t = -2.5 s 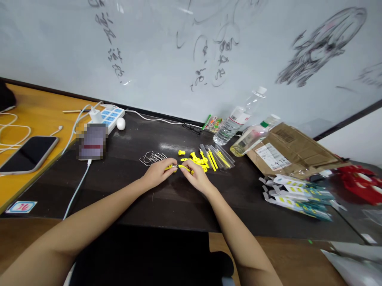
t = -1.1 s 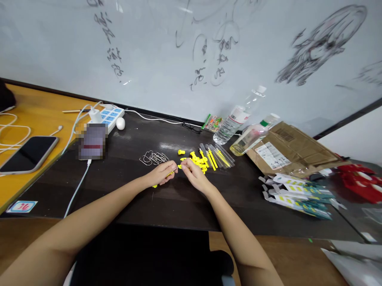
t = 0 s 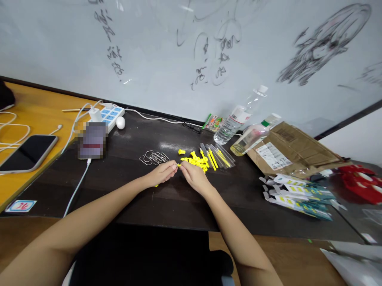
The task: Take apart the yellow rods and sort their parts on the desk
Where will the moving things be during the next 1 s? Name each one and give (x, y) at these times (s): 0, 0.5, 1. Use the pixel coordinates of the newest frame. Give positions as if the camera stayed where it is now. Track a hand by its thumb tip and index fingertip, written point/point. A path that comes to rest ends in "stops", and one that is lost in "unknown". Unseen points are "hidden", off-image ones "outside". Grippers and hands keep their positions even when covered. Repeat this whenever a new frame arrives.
right hand: (218, 162)/(217, 167) (218, 160)/(220, 170) (222, 157)/(226, 167)

